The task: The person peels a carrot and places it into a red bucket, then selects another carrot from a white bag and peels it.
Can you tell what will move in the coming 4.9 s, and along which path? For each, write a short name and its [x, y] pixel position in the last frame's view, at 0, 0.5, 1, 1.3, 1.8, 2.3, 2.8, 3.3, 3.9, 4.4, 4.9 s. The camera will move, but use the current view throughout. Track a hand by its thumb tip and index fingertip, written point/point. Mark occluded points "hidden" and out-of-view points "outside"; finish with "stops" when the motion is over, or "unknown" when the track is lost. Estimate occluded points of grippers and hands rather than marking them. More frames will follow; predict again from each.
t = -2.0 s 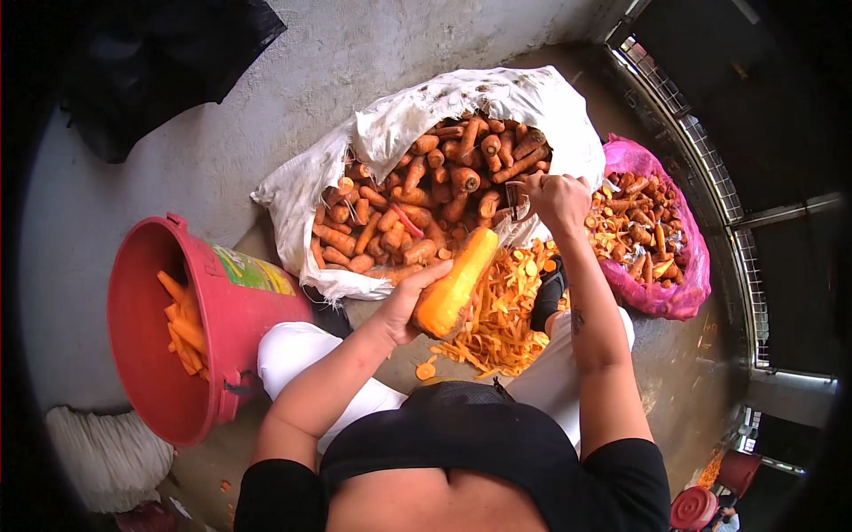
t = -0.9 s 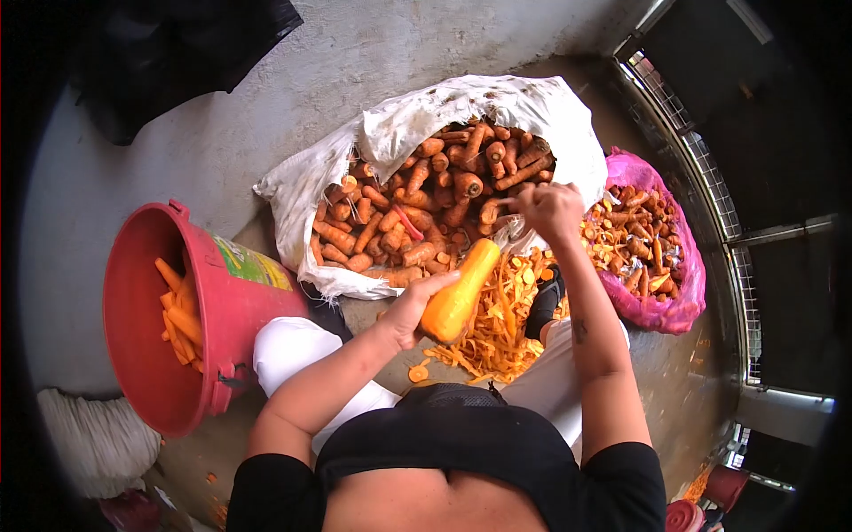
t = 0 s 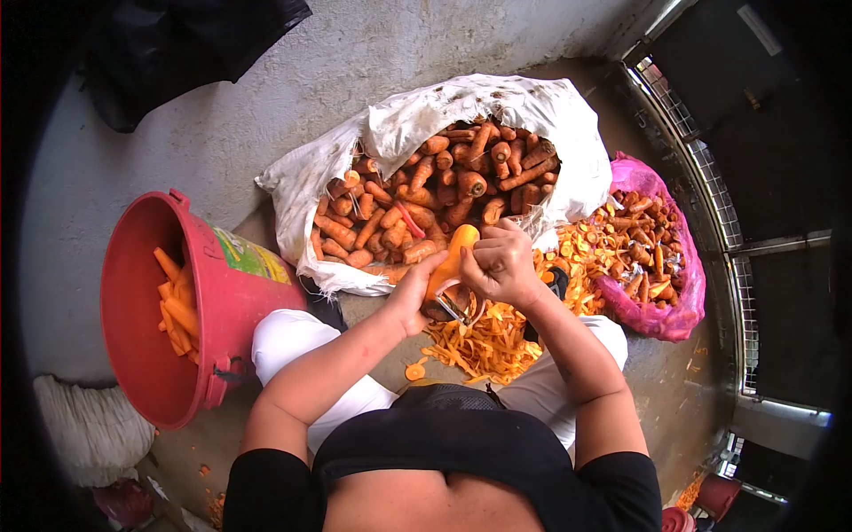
large peeled carrot: [449, 270] [448, 278] [449, 268] [457, 285] [444, 268] [450, 265] [446, 272] [451, 270] [450, 266] [449, 269] [452, 274]
metal Y-shaped vegetable peeler: [459, 301] [527, 210] [452, 296] [493, 240] [482, 264] [462, 299] [533, 206] [456, 301] [459, 285] [494, 252] [458, 301]
left hand: [443, 249]/[461, 253] [438, 259]/[462, 270] [442, 247]/[458, 253] [454, 263]/[469, 273] [434, 243]/[461, 253] [447, 248]/[465, 256] [436, 252]/[460, 265] [447, 248]/[467, 259] [444, 244]/[464, 256] [443, 245]/[464, 248] [448, 251]/[468, 264]
right hand: [464, 253]/[486, 273] [549, 185]/[545, 207] [460, 254]/[478, 271] [509, 203]/[509, 225] [491, 222]/[498, 246] [468, 248]/[485, 268] [558, 182]/[552, 208] [466, 256]/[486, 274] [477, 230]/[491, 252] [512, 212]/[513, 238] [471, 249]/[489, 269]

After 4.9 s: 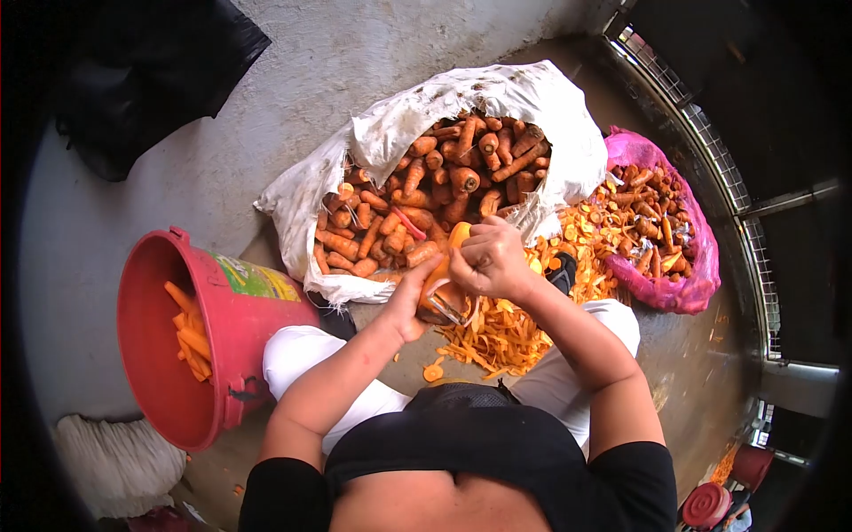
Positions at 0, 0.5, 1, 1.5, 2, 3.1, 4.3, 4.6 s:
large peeled carrot: [443, 274] [436, 271] [436, 272] [437, 285] [430, 269] [440, 286] [398, 306] [407, 322]
metal Y-shaped vegetable peeler: [450, 301] [485, 228] [446, 307] [511, 189] [439, 304] [440, 307] [413, 318] [511, 207]
left hand: [436, 252]/[459, 262] [421, 252]/[451, 260] [428, 252]/[451, 259] [421, 266]/[454, 275] [420, 257]/[446, 256] [426, 263]/[450, 268] [387, 288]/[417, 288] [391, 305]/[427, 309]
right hand: [456, 247]/[478, 265] [501, 187]/[504, 219] [443, 259]/[464, 272] [528, 161]/[534, 189] [438, 259]/[462, 275] [447, 263]/[466, 276] [426, 264]/[442, 287] [532, 184]/[534, 209]

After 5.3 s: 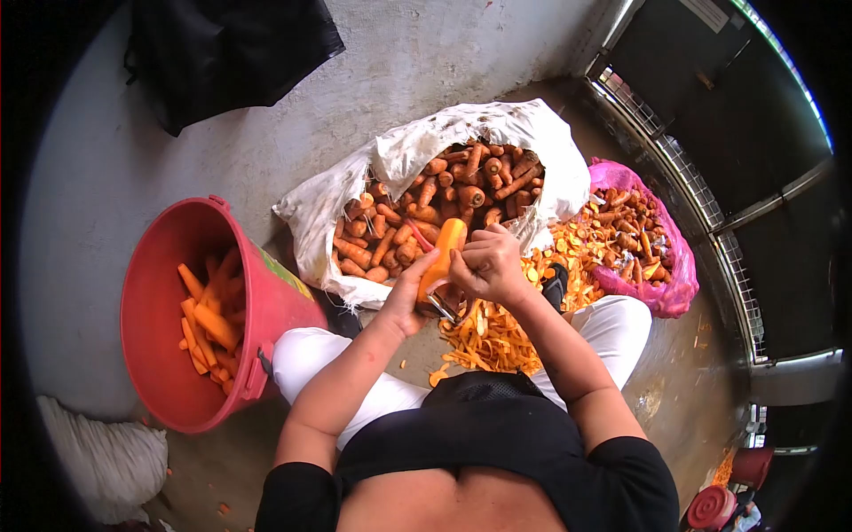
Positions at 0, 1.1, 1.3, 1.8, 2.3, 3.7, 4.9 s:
large peeled carrot: [441, 266] [451, 265] [457, 262] [473, 264] [461, 261] [472, 258] [475, 262]
metal Y-shaped vegetable peeler: [446, 299] [467, 278] [472, 281] [506, 216] [491, 269] [485, 276] [550, 199]
left hand: [435, 252]/[454, 253] [446, 247]/[464, 252] [449, 245]/[467, 251] [463, 246]/[485, 260] [453, 243]/[472, 253] [466, 239]/[484, 248] [468, 244]/[491, 254]
right hand: [454, 254]/[474, 273] [474, 244]/[489, 261] [477, 245]/[492, 260] [522, 189]/[524, 206] [496, 235]/[510, 253] [491, 240]/[502, 257] [570, 182]/[567, 204]

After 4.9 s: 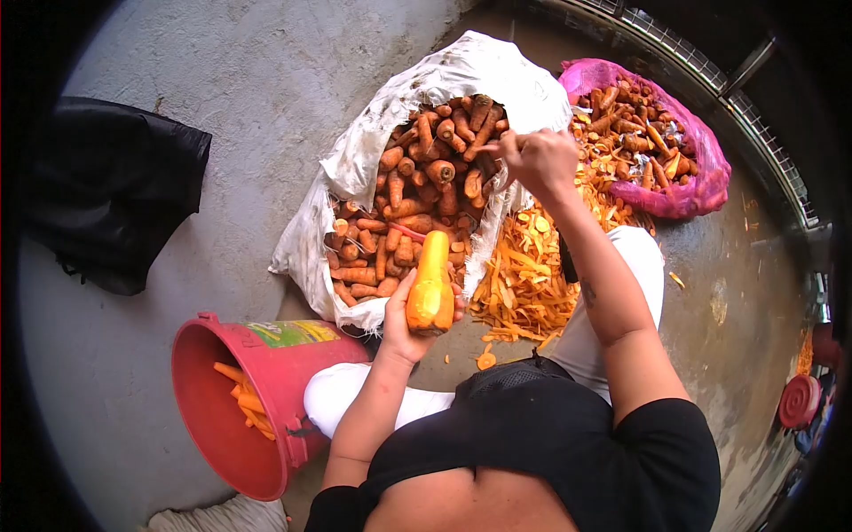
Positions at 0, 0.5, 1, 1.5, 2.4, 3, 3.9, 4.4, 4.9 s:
large peeled carrot: [430, 285] [429, 283] [431, 289] [431, 284] [428, 282] [431, 287] [441, 296] [434, 287] [445, 300]
metal Y-shaped vegetable peeler: [494, 164] [440, 307] [483, 185] [438, 299] [443, 305] [478, 181] [454, 240] [445, 295] [454, 236]
left hand: [414, 268]/[447, 266] [413, 264]/[440, 262] [411, 273]/[451, 268] [410, 264]/[444, 267] [412, 269]/[439, 264] [411, 269]/[448, 264] [422, 277]/[452, 280] [409, 267]/[438, 267] [424, 276]/[456, 281]
right hand: [509, 132]/[519, 158] [431, 270]/[459, 275] [490, 153]/[506, 176] [429, 253]/[459, 262] [432, 268]/[456, 274] [487, 152]/[497, 176] [449, 198]/[468, 212] [436, 251]/[459, 264] [454, 195]/[470, 211]

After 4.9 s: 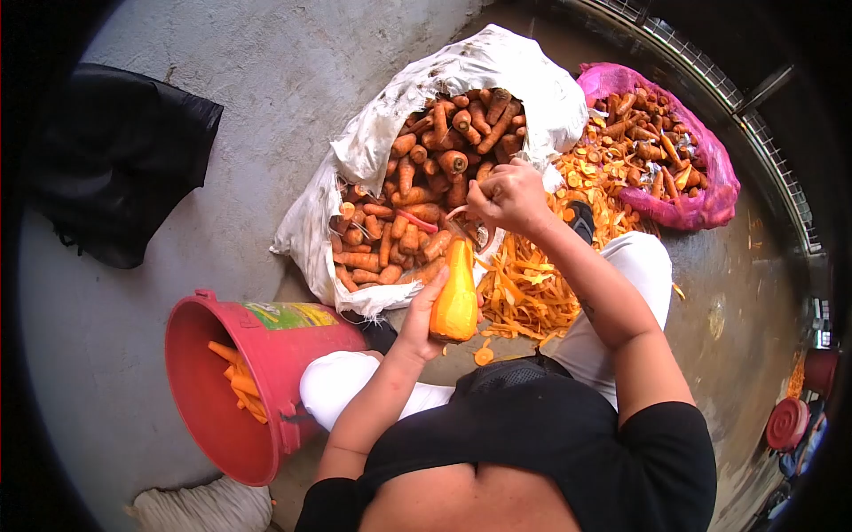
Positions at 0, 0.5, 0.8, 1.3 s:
metal Y-shaped vegetable peeler: [470, 227] [486, 195] [459, 294] [506, 174]
left hand: [436, 266]/[468, 274] [424, 260]/[466, 256] [424, 259]/[457, 262] [433, 272]/[471, 278]
right hand: [473, 186]/[488, 203] [495, 161]/[507, 183] [454, 255]/[484, 263] [523, 144]/[532, 161]

